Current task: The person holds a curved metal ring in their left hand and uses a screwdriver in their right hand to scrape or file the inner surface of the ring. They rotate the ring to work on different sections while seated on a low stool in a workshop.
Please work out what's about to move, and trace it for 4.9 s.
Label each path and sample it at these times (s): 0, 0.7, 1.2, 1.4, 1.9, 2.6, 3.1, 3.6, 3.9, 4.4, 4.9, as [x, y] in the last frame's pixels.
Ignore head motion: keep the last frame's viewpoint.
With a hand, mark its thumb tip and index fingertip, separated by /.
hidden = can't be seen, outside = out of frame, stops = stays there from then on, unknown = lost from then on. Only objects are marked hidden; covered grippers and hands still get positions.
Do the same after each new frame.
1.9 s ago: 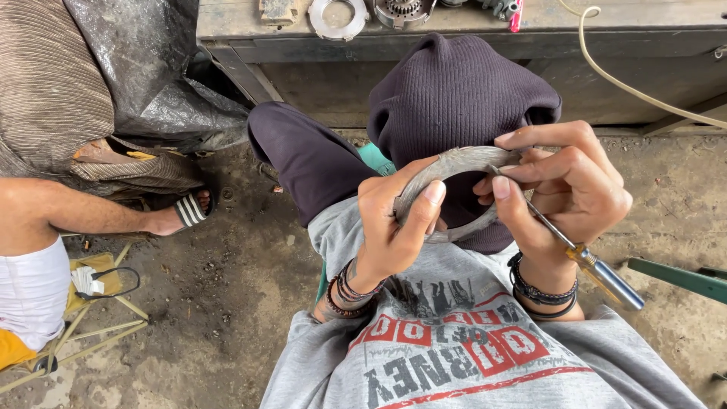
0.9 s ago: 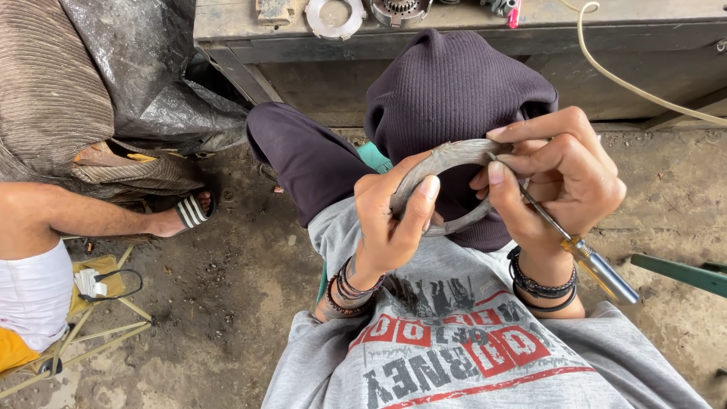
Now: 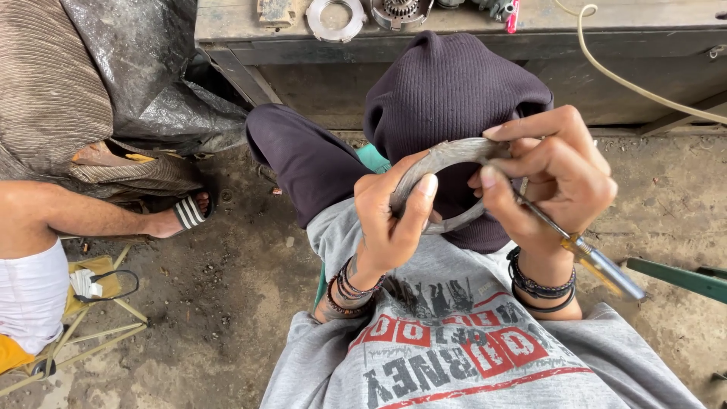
right hand: [488, 158]/[498, 172] [480, 162]/[493, 171] [498, 158]/[516, 178] [495, 151]/[515, 173] [497, 147]/[513, 169] [497, 144]/[512, 169] [492, 152]/[510, 175] [492, 150]/[508, 170] [490, 149]/[506, 173] [490, 148]/[507, 170] [478, 165]/[498, 174]

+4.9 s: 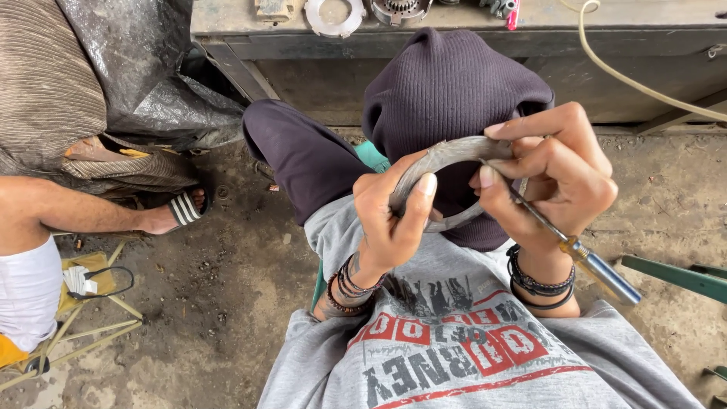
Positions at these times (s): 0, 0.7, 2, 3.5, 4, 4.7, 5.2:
grey metal clutch ring: [456, 184] [456, 182] [448, 188] [434, 183] stops
blue-handled screwdriver: [560, 236] [562, 230] [567, 248] [554, 231] [546, 230] [549, 219] [542, 222]
left hand: [427, 177]/[438, 155] [429, 175]/[442, 154] [418, 180]/[432, 160] [413, 174]/[426, 152] [411, 175]/[420, 154] stops
right hand: [481, 164]/[500, 173] [494, 146]/[509, 173] [504, 181]/[524, 177] [481, 170]/[507, 187] [474, 170]/[503, 191] [483, 160]/[503, 169] [478, 165]/[500, 174]

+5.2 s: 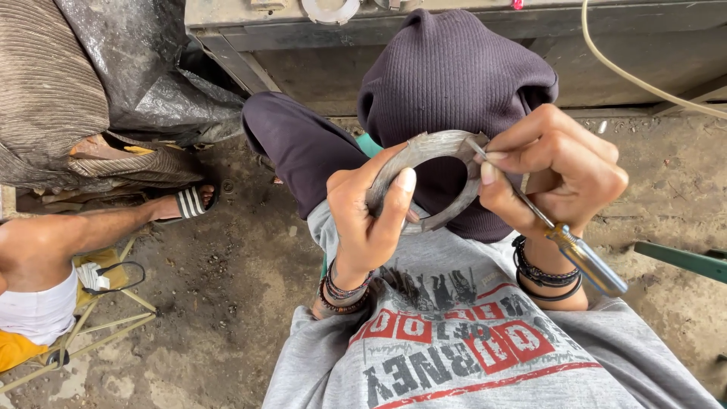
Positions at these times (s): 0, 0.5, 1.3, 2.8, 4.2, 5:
grey metal clutch ring: [429, 181] [431, 181] [432, 179] [429, 176] [397, 149] [415, 167]
blue-handled screwdriver: [546, 222] [554, 220] [553, 221] [724, 189] [599, 240] [726, 200]
left hand: [406, 173]/[416, 148] [408, 171]/[417, 148] [408, 170]/[418, 146] [378, 172]/[398, 217] [326, 194]/[389, 112] [428, 191]/[342, 108]
right hand: [478, 162]/[502, 171] [483, 156]/[506, 165] [477, 160]/[507, 174] outside/[707, 127] [632, 192]/[587, 179] outside

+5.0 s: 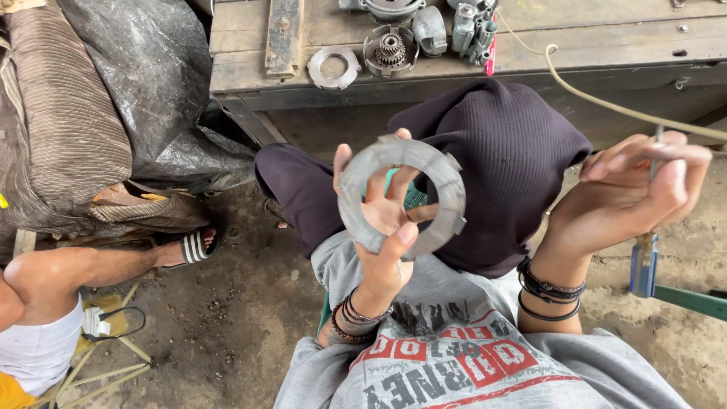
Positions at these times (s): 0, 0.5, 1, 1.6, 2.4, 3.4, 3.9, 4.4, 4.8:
grey metal clutch ring: [402, 198] [441, 230] [448, 237] [448, 237] [440, 236] stops
blue-handled screwdriver: [650, 216] [587, 265] [602, 264] [557, 282] [550, 277] [550, 278] [549, 276] [554, 278] [555, 272]
left hand: [413, 217]/[342, 152] [434, 244]/[422, 183] [442, 254]/[449, 188] [441, 254]/[459, 193] [434, 254]/[462, 196] [423, 260]/[465, 198] [427, 260]/[466, 198] [425, 259]/[463, 202] [428, 261]/[465, 204]
right hand: [674, 163]/[647, 160] [575, 200]/[589, 201] [547, 230]/[523, 198] [496, 235]/[505, 228] [487, 230]/[493, 232] [485, 235]/[494, 232] [488, 217]/[500, 226] [485, 229]/[500, 234] [492, 220]/[498, 221]

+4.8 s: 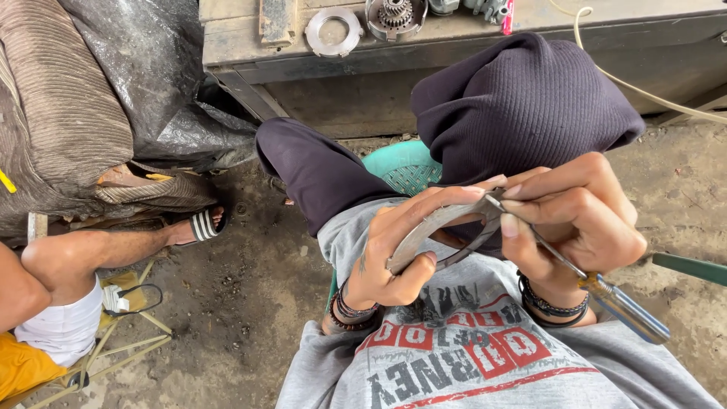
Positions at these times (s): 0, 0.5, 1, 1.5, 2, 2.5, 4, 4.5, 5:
grey metal clutch ring: [446, 231] [446, 231] [450, 235] [443, 232] [441, 229] [441, 228] [458, 212] [453, 199] [452, 199]
blue-handled screwdriver: [578, 272] [574, 277] [574, 268] [586, 265] [588, 268] [588, 268] [559, 256] [547, 244] [555, 243]
left hand: [433, 255]/[476, 194] [433, 255]/[477, 195] [430, 256]/[477, 199] [432, 252]/[465, 172] [430, 249]/[457, 171] [436, 237]/[458, 169] [433, 207]/[471, 166] [426, 192]/[466, 165] [428, 191]/[457, 158]
right hand: [506, 211]/[513, 211] [499, 219]/[520, 229] [509, 196]/[514, 206] [520, 213]/[524, 206] [514, 218]/[517, 207] [509, 216]/[510, 207] [495, 191]/[505, 191] [489, 175]/[496, 182] [483, 181]/[492, 186]

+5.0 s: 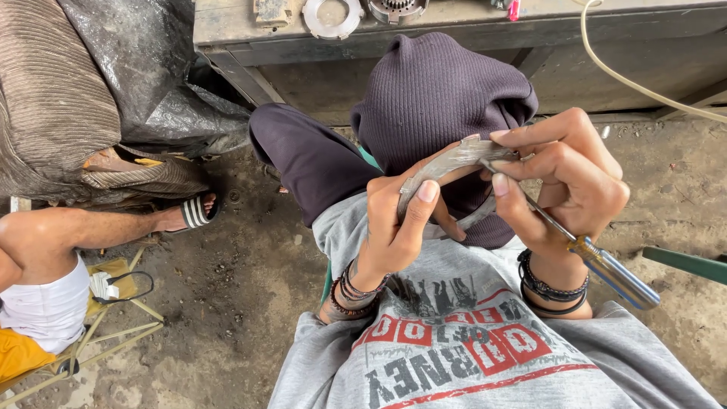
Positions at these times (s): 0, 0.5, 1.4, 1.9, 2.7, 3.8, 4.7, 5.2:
blue-handled screwdriver: [569, 237] [585, 239] [574, 237] [577, 229] [576, 227] [577, 235] [581, 229] [583, 233]
left hand: [437, 180]/[466, 146] [445, 189]/[481, 151] [444, 180]/[478, 150] [441, 180]/[467, 142] stops
right hand: [496, 170]/[503, 176] [516, 173]/[521, 176] [506, 163]/[512, 168] [507, 157]/[508, 163] [505, 152]/[507, 160] [496, 169]/[509, 179] [501, 151]/[507, 161] [494, 167]/[507, 179]

